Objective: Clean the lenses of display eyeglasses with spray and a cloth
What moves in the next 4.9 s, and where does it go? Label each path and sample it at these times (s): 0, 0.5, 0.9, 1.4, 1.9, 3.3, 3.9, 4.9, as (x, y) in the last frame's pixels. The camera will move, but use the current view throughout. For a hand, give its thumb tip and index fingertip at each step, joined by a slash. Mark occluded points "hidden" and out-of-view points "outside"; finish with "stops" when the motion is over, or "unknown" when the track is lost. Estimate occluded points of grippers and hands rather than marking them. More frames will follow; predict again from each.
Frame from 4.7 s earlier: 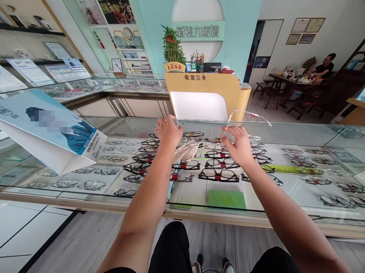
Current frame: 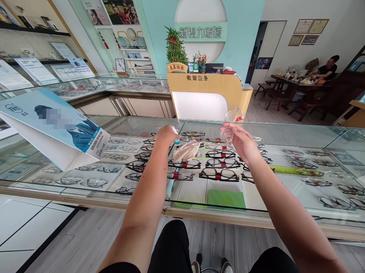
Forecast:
clear-framed eyeglasses: (232, 125) (231, 126) (231, 125) (230, 126) (230, 126) (223, 132) (228, 128) (227, 129)
cream cleaning cloth: (186, 151) (190, 150) (190, 147) (192, 141) (205, 134) (219, 147) (231, 148) (229, 149)
left hand: (180, 137)/(172, 130) (193, 146)/(194, 146) (189, 137)/(191, 138) (191, 127)/(192, 129) (201, 122)/(195, 126) (219, 135)/(207, 140) (218, 133)/(211, 136) (219, 135)/(213, 134)
right hand: (231, 127)/(224, 126) (230, 127)/(223, 126) (230, 126)/(223, 127) (229, 127)/(222, 127) (229, 128)/(221, 129) (225, 136)/(215, 138) (230, 130)/(221, 132) (230, 130)/(221, 132)

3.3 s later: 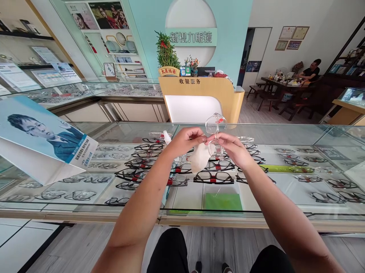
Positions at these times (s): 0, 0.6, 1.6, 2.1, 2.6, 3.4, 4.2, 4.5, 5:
clear-framed eyeglasses: (215, 135) (220, 132) (219, 132) (220, 132) (219, 132) (216, 135) (223, 131) (226, 129) (232, 127)
cream cleaning cloth: (200, 156) (209, 157) (208, 157) (208, 156) (210, 157) (198, 155) (202, 148) (210, 147) (219, 151)
left hand: (211, 138)/(200, 143) (211, 136)/(204, 139) (212, 139)/(206, 138) (211, 139)/(204, 138) (210, 140)/(202, 140) (206, 135)/(197, 136) (201, 126)/(193, 128) (204, 128)/(198, 127) (209, 130)/(208, 133)
right hand: (217, 140)/(207, 141) (222, 133)/(213, 135) (222, 133)/(213, 136) (222, 134)/(213, 136) (221, 134)/(212, 136) (216, 139)/(207, 144) (222, 136)/(214, 138) (227, 132)/(219, 135) (238, 124)/(227, 127)

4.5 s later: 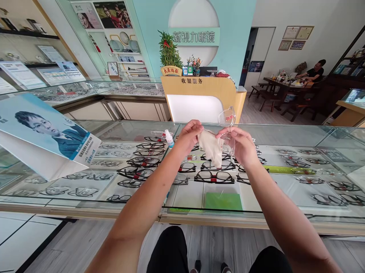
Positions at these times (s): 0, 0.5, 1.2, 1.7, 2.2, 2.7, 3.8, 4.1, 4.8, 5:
clear-framed eyeglasses: (228, 129) (234, 127) (236, 124) (238, 123) (237, 124) (223, 131) (221, 135) (216, 142) (215, 140) (231, 129)
cream cleaning cloth: (211, 146) (220, 151) (218, 146) (217, 145) (215, 144) (208, 148) (208, 156) (204, 155) (209, 157) (217, 144)
left hand: (206, 128)/(199, 126) (211, 130)/(209, 132) (213, 133)/(211, 132) (212, 128)/(210, 129) (211, 126)/(203, 135) (209, 125)/(203, 135) (211, 126)/(205, 135) (203, 124)/(196, 128) (201, 120)/(201, 130) (209, 128)/(215, 140)
right hand: (228, 132)/(221, 135) (239, 124)/(229, 127) (238, 125)/(229, 127) (237, 126)/(229, 129) (233, 128)/(226, 131) (222, 136)/(216, 138) (220, 136)/(215, 139) (216, 145)/(212, 147) (217, 142)/(211, 143) (232, 129)/(223, 132)

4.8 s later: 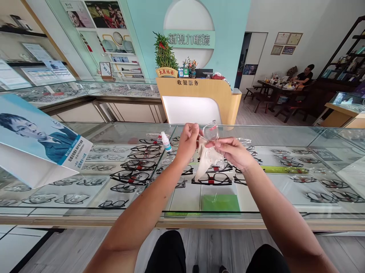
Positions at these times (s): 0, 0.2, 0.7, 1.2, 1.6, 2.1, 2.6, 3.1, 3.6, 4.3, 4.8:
clear-framed eyeglasses: (213, 142) (228, 131) (242, 124) (238, 125) (222, 132) (213, 138) (212, 138) (210, 141) (210, 143) stops
cream cleaning cloth: (206, 159) (214, 146) (220, 138) (210, 134) (198, 139) (202, 137) (204, 135) (204, 133) (206, 133) (204, 135) (210, 134)
left hand: (198, 122)/(199, 131) (207, 130)/(212, 142) (211, 144)/(215, 139) (200, 124)/(197, 126) (199, 124)/(193, 129) (202, 125)/(194, 130) (203, 125)/(194, 131) (205, 129)/(198, 132) (205, 131)/(207, 136) (210, 133)/(206, 132) (211, 134)/(213, 128)
right hand: (215, 143)/(208, 145) (229, 131)/(220, 134) (243, 120)/(234, 122) (238, 122)/(234, 124) (223, 131)/(218, 136) (213, 137)/(206, 143) (211, 137)/(205, 144) (209, 138)/(203, 145) (209, 139)/(205, 149) (208, 143)/(202, 151) (209, 142)/(203, 151)

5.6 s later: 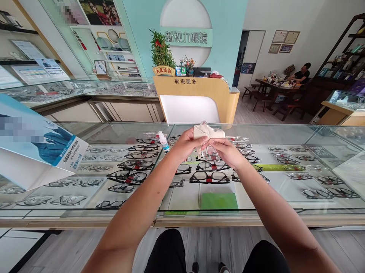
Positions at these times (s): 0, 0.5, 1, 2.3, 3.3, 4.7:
left hand: (211, 137)/(204, 140) (211, 135)/(205, 140) (205, 127)/(203, 140) (210, 139)/(206, 138) (203, 126)/(202, 139) (209, 132)/(206, 129)

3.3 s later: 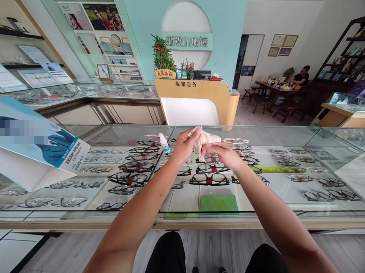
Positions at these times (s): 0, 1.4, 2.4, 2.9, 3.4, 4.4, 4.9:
clear-framed eyeglasses: (208, 148) (208, 145) (208, 146) (208, 146) (211, 144) (213, 134) (220, 127)
cream cleaning cloth: (204, 140) (205, 137) (203, 137) (204, 138) (204, 136) (205, 133) (211, 145)
left hand: (203, 128)/(202, 141) (209, 134)/(206, 131) (211, 134)/(206, 137) (202, 128)/(203, 137) (206, 141)/(206, 138) (197, 125)/(201, 130) (209, 134)/(205, 144)
right hand: (205, 144)/(203, 156) (208, 138)/(204, 150) (206, 142)/(202, 153) (206, 142)/(203, 154) (211, 138)/(207, 150) (216, 134)/(209, 144) (224, 127)/(215, 137)

